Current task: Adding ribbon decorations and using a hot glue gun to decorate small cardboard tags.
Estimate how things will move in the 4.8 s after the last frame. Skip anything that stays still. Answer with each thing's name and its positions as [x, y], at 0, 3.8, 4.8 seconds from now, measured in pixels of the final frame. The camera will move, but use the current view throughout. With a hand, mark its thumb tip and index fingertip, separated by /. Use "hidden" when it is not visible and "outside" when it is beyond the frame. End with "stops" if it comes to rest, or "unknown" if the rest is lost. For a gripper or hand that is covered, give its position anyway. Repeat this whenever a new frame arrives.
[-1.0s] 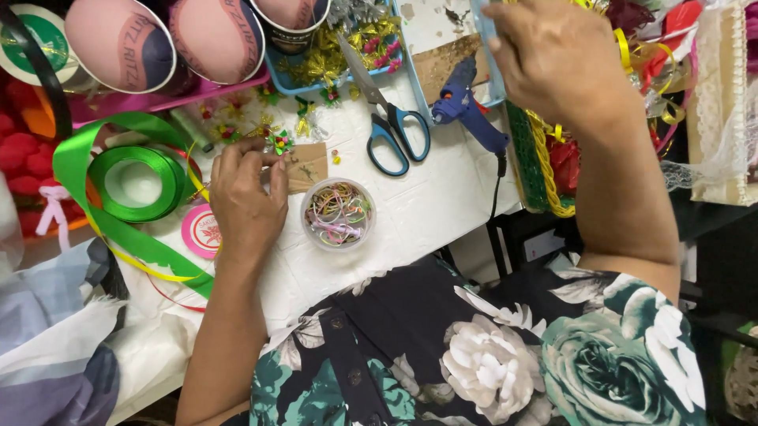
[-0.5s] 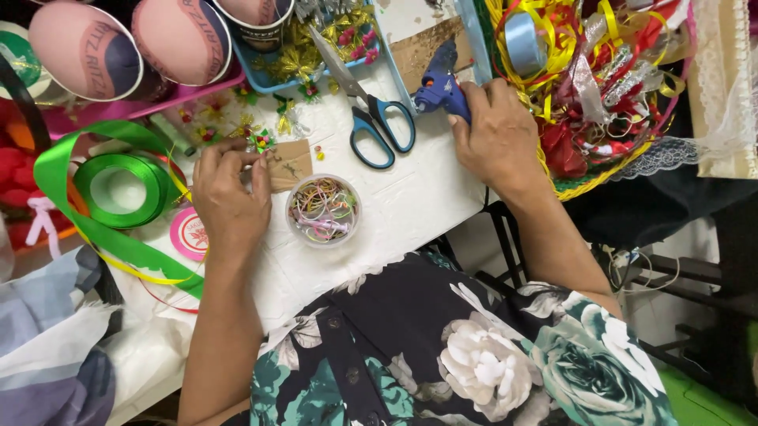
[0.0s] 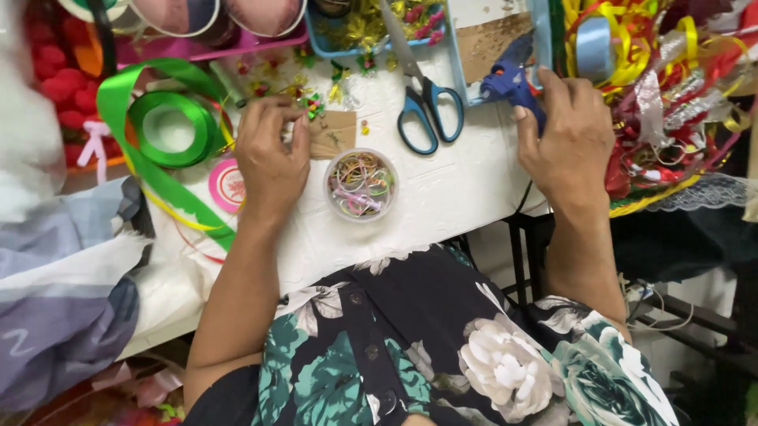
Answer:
gold string with pink tip: [290, 125] [285, 134] [307, 130]
green beaded flower ornament: [311, 106] [311, 106] [329, 117]
left hand: [298, 118]/[297, 118] [289, 123]/[291, 125] [307, 137]/[294, 135]
right hand: [521, 108]/[542, 74] [405, 47]/[405, 30] [337, 128]/[345, 105]

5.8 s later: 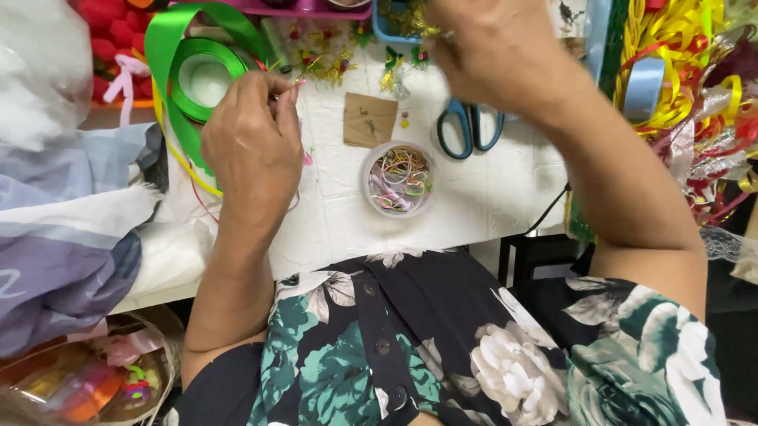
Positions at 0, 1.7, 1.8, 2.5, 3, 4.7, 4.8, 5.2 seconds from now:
gold string with pink tip: [296, 84] [336, 117] [338, 122] [328, 121] [329, 120] [334, 119] stops
left hand: [286, 92]/[282, 94] [327, 125]/[320, 123] [331, 127]/[321, 125] [325, 131]/[317, 129] [322, 128]/[316, 126] [324, 122]/[320, 123] stops
right hand: [410, 47]/[412, 41] [488, 7]/[476, 12] [395, 52]/[407, 56] [331, 58]/[312, 53] [314, 52]/[310, 54] unknown

